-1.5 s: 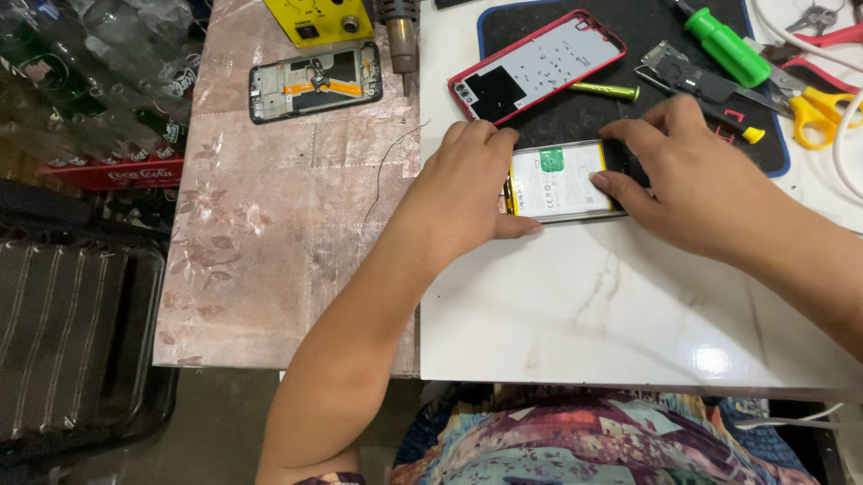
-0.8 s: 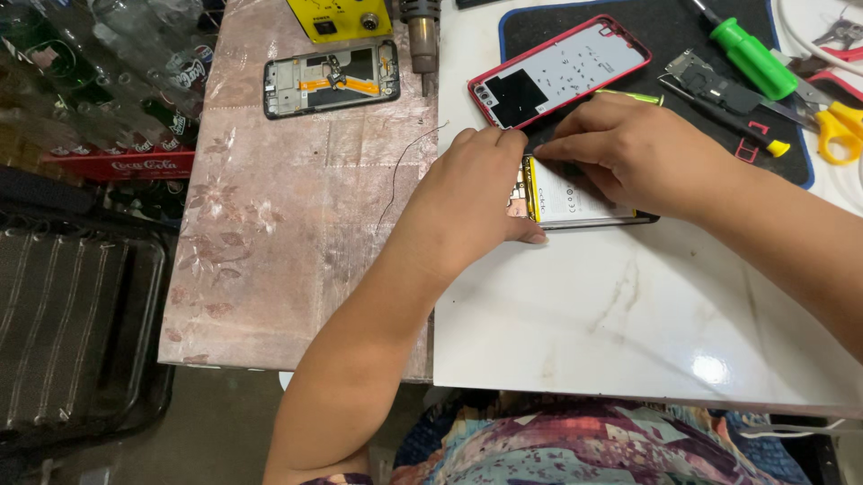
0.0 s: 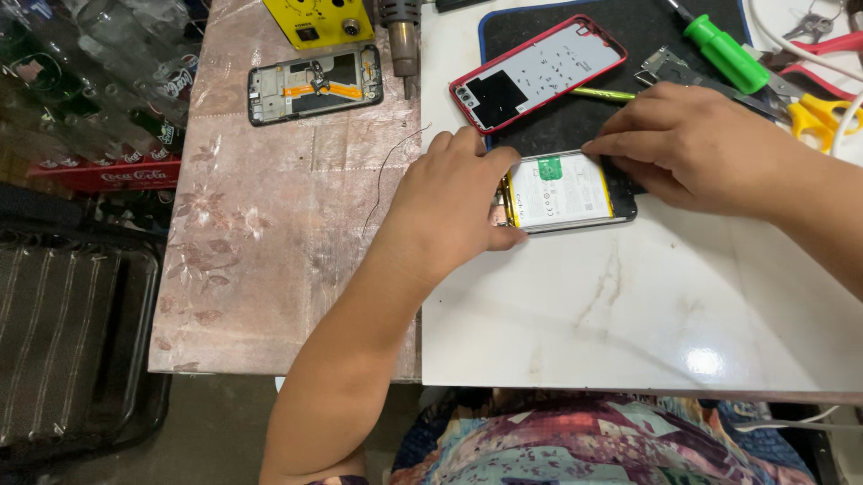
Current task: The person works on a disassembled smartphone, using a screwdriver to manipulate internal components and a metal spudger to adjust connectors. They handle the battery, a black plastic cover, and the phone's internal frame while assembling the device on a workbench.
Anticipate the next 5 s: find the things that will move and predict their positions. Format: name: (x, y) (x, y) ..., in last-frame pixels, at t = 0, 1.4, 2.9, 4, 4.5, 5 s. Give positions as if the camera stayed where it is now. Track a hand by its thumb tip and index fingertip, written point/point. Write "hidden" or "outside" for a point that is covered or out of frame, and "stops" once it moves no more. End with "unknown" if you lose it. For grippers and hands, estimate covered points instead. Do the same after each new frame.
opened smartphone with white battery: (553, 190) (528, 191) (526, 191) (540, 191) (538, 192) (531, 190)
metallic yellow-green precision screwdriver: (596, 93) (609, 95) (679, 91) (691, 62) (660, 80) (654, 83)
left hand: (515, 246)/(507, 165) (585, 237)/(571, 153) (582, 237)/(567, 152) (573, 234)/(565, 137) (556, 220)/(538, 140) (554, 233)/(538, 145)
right hand: (628, 180)/(595, 149) (637, 119)/(635, 84) (703, 55)/(694, 53) (664, 77)/outside (644, 93)/(697, 41) (636, 95)/(692, 27)

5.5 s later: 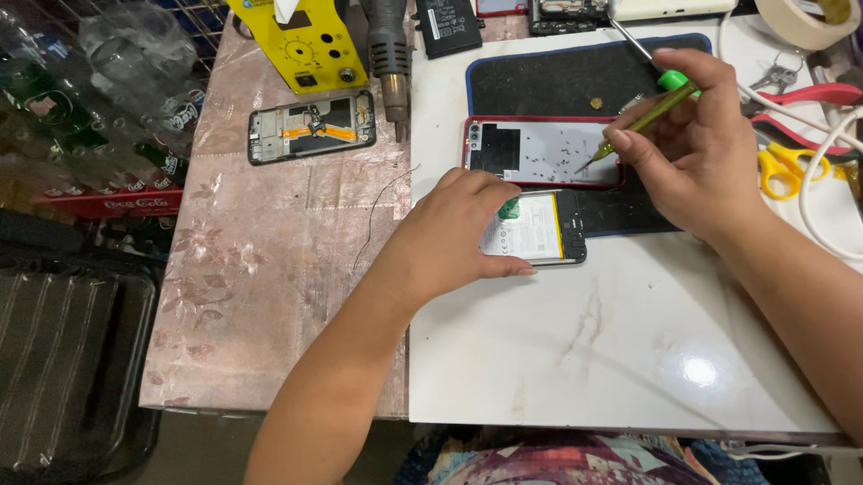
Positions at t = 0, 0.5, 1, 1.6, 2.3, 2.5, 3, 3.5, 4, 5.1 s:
metallic yellow-green precision screwdriver: (639, 124) (636, 130) (669, 107) (612, 157) (598, 164) (595, 179) (576, 196) (573, 201) (599, 172) (565, 177)
left hand: (525, 276)/(511, 189) (528, 277)/(516, 191) (548, 278)/(543, 195) (544, 285)/(542, 201) (541, 285)/(541, 199) (541, 281)/(540, 201) (541, 281)/(540, 200) (541, 282)/(539, 200) (540, 282)/(541, 200) (533, 283)/(537, 204)
right hand: (621, 138)/(666, 71) (619, 141)/(660, 71) (656, 114)/(729, 34) (626, 162)/(603, 144) (614, 163)/(593, 150) (600, 184)/(575, 167) (583, 201)/(559, 185) (582, 202)/(559, 187) (583, 183)/(567, 166) (575, 192)/(560, 172)

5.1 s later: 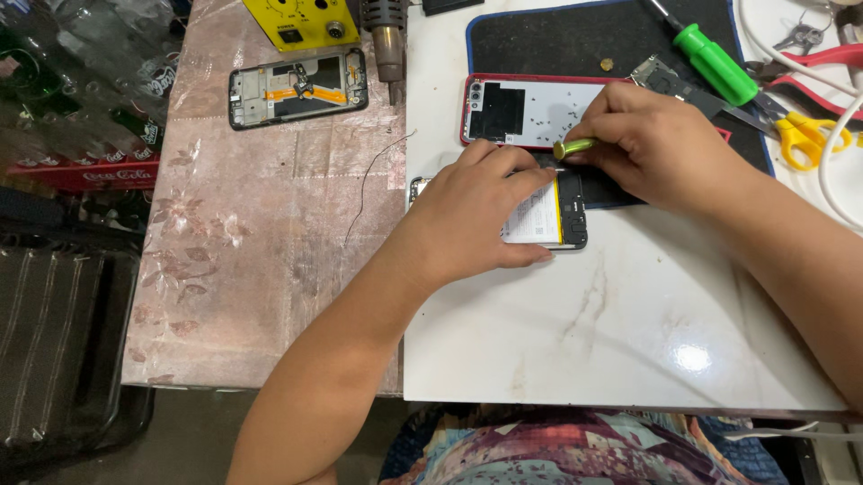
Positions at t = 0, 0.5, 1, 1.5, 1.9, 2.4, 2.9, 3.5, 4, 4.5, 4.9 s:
metallic yellow-green precision screwdriver: (577, 145) (568, 151) (565, 160) (572, 164) (588, 171) (653, 154) (718, 136) (705, 139) (727, 158) (762, 186) (762, 186)
black precision screwdriver with yellow cap: (639, 88) (639, 88) (639, 88) (639, 88) (639, 88) (639, 88) (639, 88) (732, 133) (699, 87) (604, 115) (599, 122)
right hand: (587, 162)/(572, 140) (589, 158)/(570, 140) (590, 166)/(567, 147) (591, 175)/(569, 156) (602, 184)/(571, 166) (787, 23)/(786, 28) (724, 156)/(729, 123) (727, 147)/(738, 123) (694, 109)/(721, 26) (595, 137)/(625, 40) (592, 139)/(626, 52)

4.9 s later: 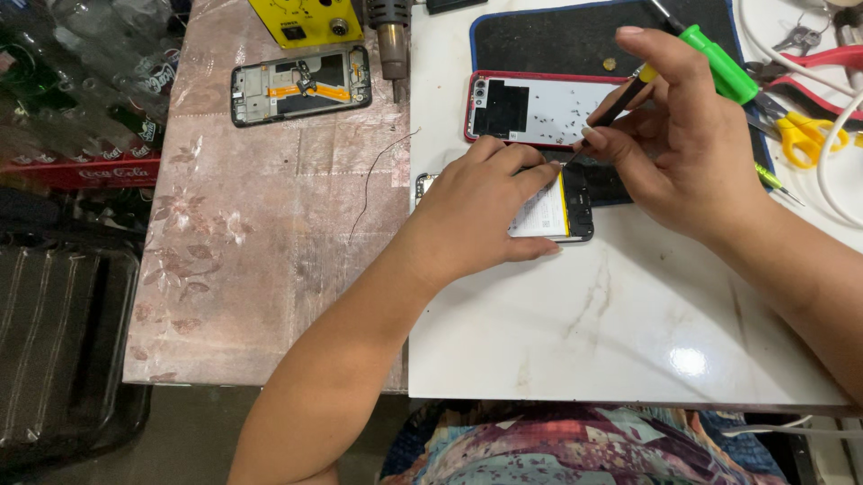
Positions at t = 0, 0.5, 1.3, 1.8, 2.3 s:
black precision screwdriver with yellow cap: (607, 116) (599, 117) (588, 119) (588, 123) (595, 119)
right hand: (598, 134)/(634, 47) (587, 131)/(610, 59) (588, 141)/(588, 77) (592, 127)/(597, 84) (583, 124)/(599, 79)

